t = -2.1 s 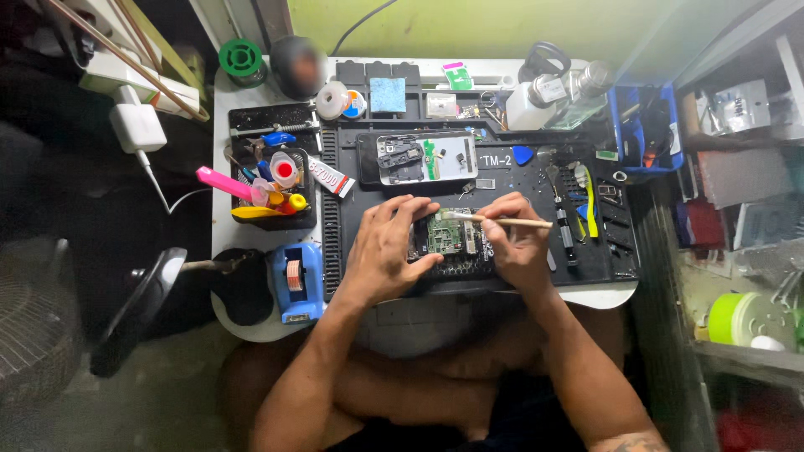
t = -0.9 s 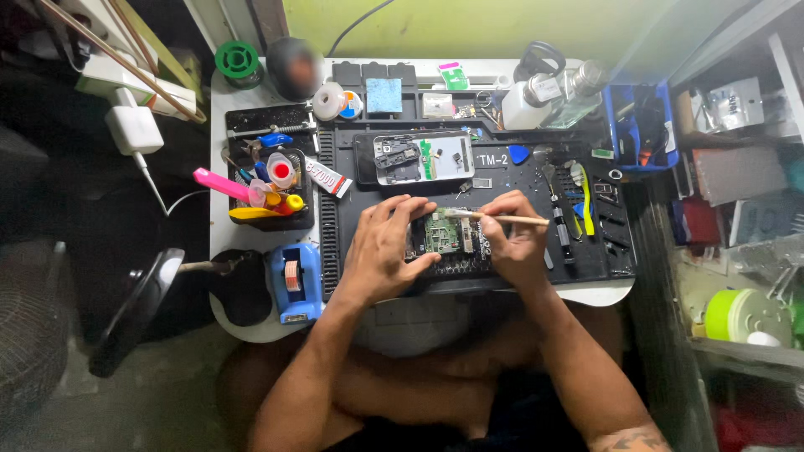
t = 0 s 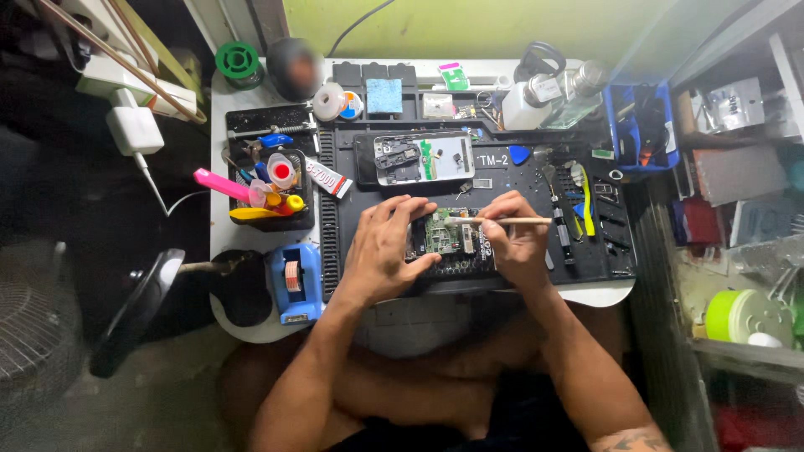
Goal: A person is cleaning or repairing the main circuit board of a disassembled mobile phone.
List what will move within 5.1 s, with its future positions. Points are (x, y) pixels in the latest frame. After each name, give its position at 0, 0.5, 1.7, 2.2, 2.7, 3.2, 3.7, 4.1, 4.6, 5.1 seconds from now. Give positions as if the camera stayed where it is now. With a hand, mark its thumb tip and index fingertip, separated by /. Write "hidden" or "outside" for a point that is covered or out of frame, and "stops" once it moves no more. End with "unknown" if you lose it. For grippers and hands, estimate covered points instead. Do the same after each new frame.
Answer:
small wooden-handled brush: (499, 220) (487, 223) (483, 229) (488, 231) (489, 237) (485, 228) (487, 228) (488, 228) (488, 229) (478, 235)
right hand: (483, 217)/(485, 221) (473, 223)/(473, 221) (469, 229)/(469, 230) (473, 232)/(476, 234) (474, 236)/(476, 238) (464, 237)/(467, 232) (464, 234)/(469, 233) (466, 233)/(469, 236) (462, 236)/(468, 236) (455, 243)/(457, 241)

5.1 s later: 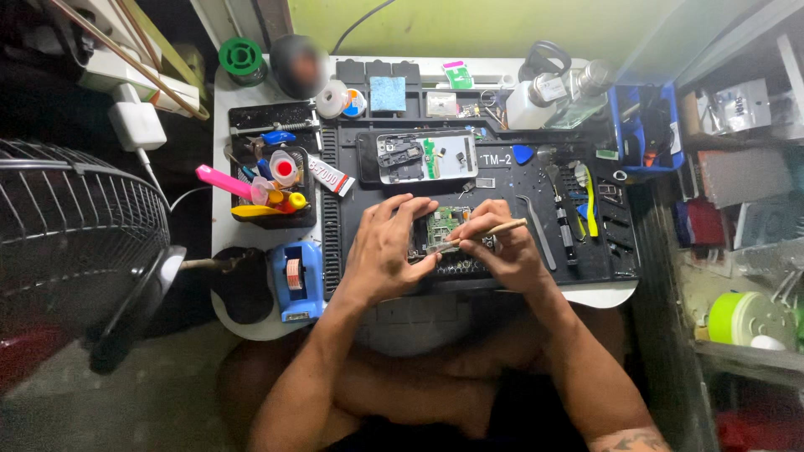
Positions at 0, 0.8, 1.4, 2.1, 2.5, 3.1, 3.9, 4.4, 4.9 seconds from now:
small wooden-handled brush: (481, 235) (482, 233) (483, 235) (484, 232) (501, 227) (500, 227) (496, 232) (504, 224) (501, 222)
right hand: (458, 242)/(460, 241) (459, 241)/(463, 239) (459, 244)/(463, 243) (461, 239)/(465, 238) (478, 228)/(482, 231) (476, 229)/(481, 227) (470, 236)/(478, 233) (480, 222)/(489, 227) (478, 220)/(487, 222)

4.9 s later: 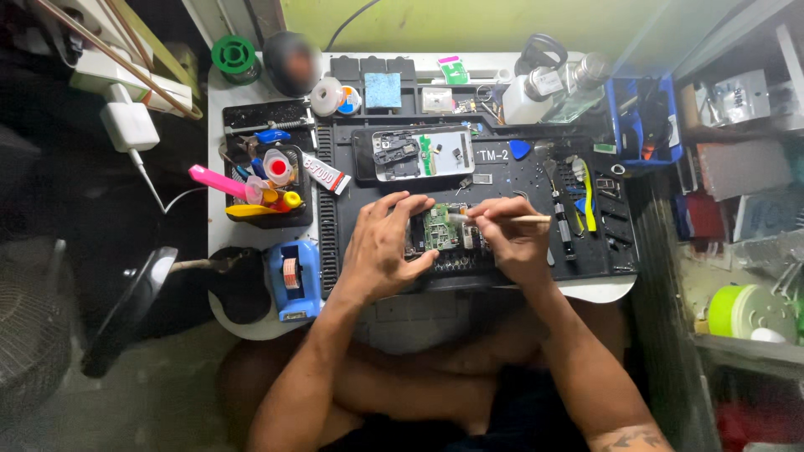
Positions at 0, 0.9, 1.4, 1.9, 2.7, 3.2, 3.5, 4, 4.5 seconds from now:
small wooden-handled brush: (499, 218) (507, 225) (496, 214) (521, 209) (471, 218) (458, 224) (463, 214) (420, 144) (446, 139)
green phone main circuit board: (441, 227) (441, 228) (440, 227) (440, 228) (438, 227) (432, 227) (440, 215) (396, 148) (391, 151)
left hand: (431, 257)/(426, 199) (432, 257)/(426, 199) (432, 257)/(424, 199) (433, 257)/(425, 198) (432, 256)/(423, 195) (432, 255)/(423, 199) (438, 252)/(413, 183) (431, 251)/(423, 217) (431, 248)/(422, 216)
right hand: (475, 217)/(484, 218) (487, 222)/(495, 226) (477, 214)/(483, 214) (511, 205)/(508, 206) (448, 247)/(446, 210) (446, 250)/(447, 225) (449, 235)/(457, 216) (406, 170)/(412, 145) (436, 155)/(434, 142)

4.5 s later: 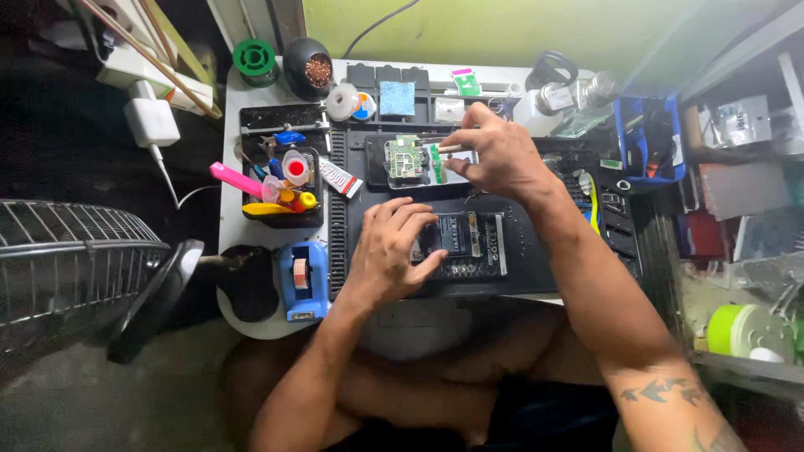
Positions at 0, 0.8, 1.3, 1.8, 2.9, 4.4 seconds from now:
small wooden-handled brush: (460, 148) (454, 147) (453, 146) (456, 150) (477, 219) (501, 229)
narrow green phone sub-board: (435, 163) (435, 163) (435, 163) (439, 169) (453, 221) (452, 233)
left hand: (442, 254)/(434, 222) (445, 259)/(439, 219) (446, 257)/(439, 219) (445, 258)/(438, 220) (450, 261)/(437, 205) (451, 262)/(444, 212)
right hand: (450, 163)/(448, 151) (446, 174)/(436, 146) (449, 163)/(439, 148) (454, 166)/(443, 152) (471, 219)/(467, 221) (483, 225)/(487, 228)

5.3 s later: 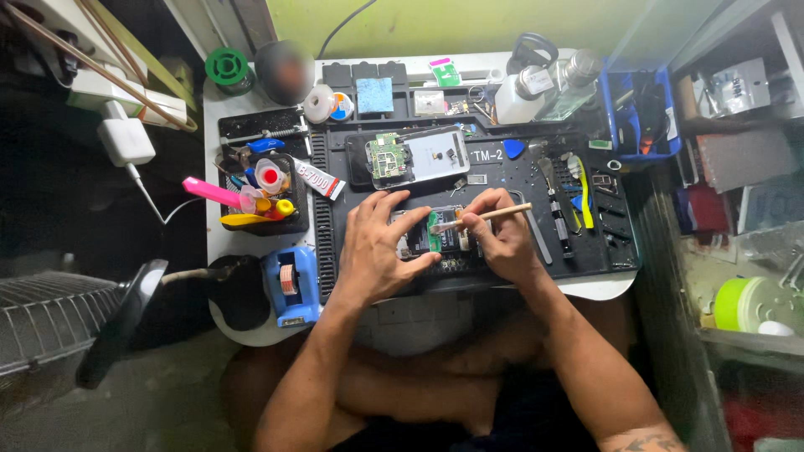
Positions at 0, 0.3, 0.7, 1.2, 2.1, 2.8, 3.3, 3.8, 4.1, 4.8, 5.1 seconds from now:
right hand: (467, 215)/(472, 215) (463, 216)/(489, 198) (468, 214)/(473, 213) (476, 207)/(480, 208) (473, 206)/(476, 211) (472, 208)/(476, 214) (472, 208)/(477, 212) (473, 206)/(478, 211) (472, 206)/(475, 213) (477, 201)/(480, 208) (474, 207)/(480, 213)

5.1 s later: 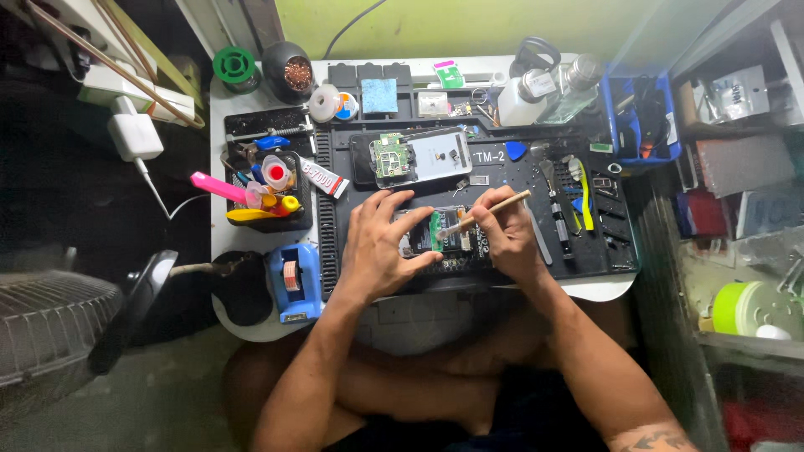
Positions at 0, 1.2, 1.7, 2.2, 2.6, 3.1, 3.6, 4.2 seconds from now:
left hand: (437, 257)/(431, 211) (437, 257)/(431, 212) (437, 256)/(431, 211) (437, 258)/(431, 212) (438, 257)/(432, 212) (436, 257)/(431, 211) (436, 259)/(438, 232) (437, 258)/(438, 235)

